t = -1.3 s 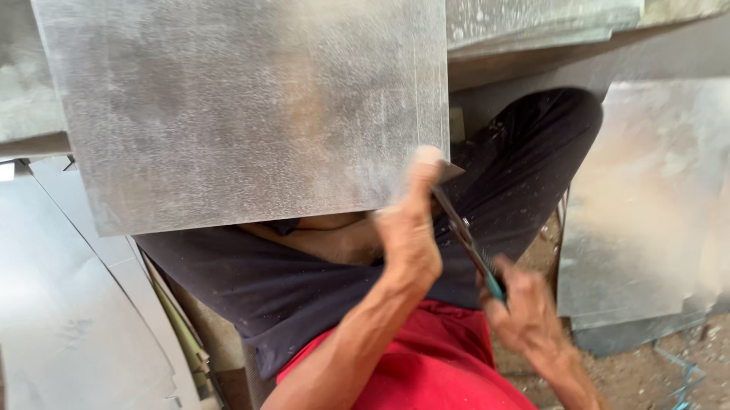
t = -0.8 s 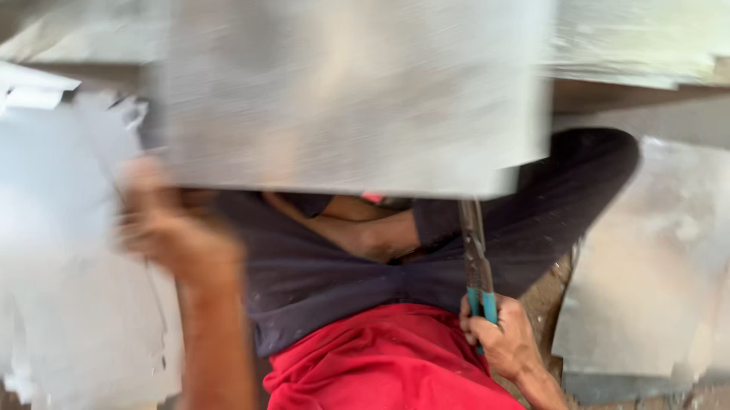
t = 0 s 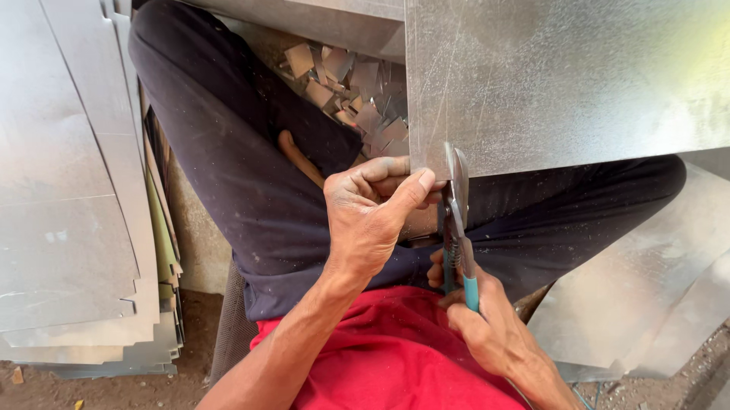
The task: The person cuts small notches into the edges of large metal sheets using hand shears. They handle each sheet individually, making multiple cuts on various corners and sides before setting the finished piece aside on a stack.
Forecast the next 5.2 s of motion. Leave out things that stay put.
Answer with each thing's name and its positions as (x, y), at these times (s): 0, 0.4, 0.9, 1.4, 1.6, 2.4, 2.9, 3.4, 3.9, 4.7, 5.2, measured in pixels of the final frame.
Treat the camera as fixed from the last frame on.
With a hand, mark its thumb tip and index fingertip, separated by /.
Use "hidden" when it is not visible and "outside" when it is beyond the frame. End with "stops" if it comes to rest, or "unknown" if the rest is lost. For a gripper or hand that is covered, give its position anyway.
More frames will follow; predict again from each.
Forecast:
large galvanized metal sheet: (582, 63) (578, 68) (422, 31) (407, 52) (407, 55) outside (581, 29) (537, 35) (543, 46) (392, 50) (394, 31)
teal-handled metal shears: (459, 233) (460, 233) (520, 276) (520, 253) (520, 250) (495, 263) (453, 254) (442, 223) (441, 224) (515, 242) (508, 236)
left hand: (422, 177)/(426, 169) (430, 163)/(421, 169) (494, 163)/(491, 179) (538, 196)/(532, 179) (540, 196)/(536, 179) (226, 99)/(249, 84) (395, 163)/(399, 158) (395, 168)/(396, 155) (393, 54)/(379, 124) (521, 183)/(520, 169) (510, 162)/(502, 150)
right hand: (455, 309)/(439, 264) (461, 294)/(456, 292) (498, 332)/(491, 300) (489, 318)/(478, 272) (491, 317)/(479, 285) (487, 312)/(483, 311) (456, 333)/(439, 306) (449, 302)/(425, 261) (447, 290)/(445, 291) (493, 311)/(476, 264) (510, 290)/(515, 288)

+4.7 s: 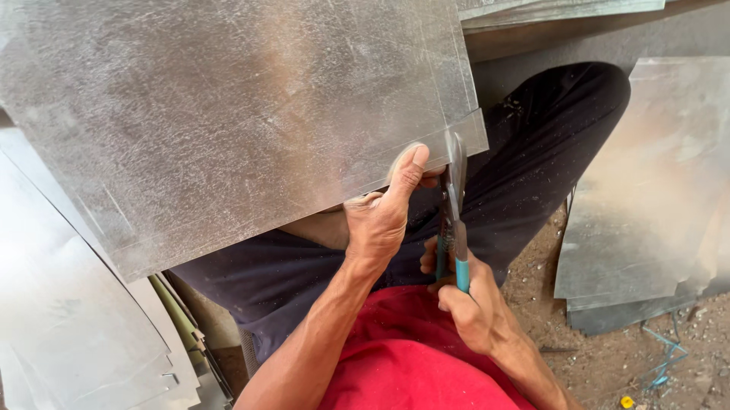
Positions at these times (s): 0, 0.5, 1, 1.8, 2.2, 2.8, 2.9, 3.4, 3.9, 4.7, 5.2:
large galvanized metal sheet: (245, 97) (226, 86) (214, 83) (355, 27) (363, 27) (231, 107) (231, 106) (233, 108) (177, 72) (310, 56) outside
teal-handled metal shears: (454, 216) (458, 210) (442, 232) (364, 220) (379, 213) (461, 225) (460, 220) (457, 216) (462, 240) (445, 272) (445, 272)
left hand: (419, 163)/(418, 149) (389, 151)/(387, 140) (143, 196)/(152, 172) (271, 185)/(279, 177) (228, 105)/(250, 144) (430, 162)/(425, 147) (434, 166)/(428, 150) (433, 168)/(430, 154) (427, 164)/(408, 148) (381, 241)/(371, 203) (673, 262)/(653, 252)
right hand: (449, 291)/(429, 248) (475, 261)/(482, 258) (454, 284)/(448, 284) (386, 292)/(365, 264) (396, 275)/(397, 279) (452, 305)/(432, 266) (451, 298)/(432, 256) (439, 281)/(435, 278) (488, 293)/(493, 278) (510, 229)/(500, 224) (710, 324)/(719, 327)

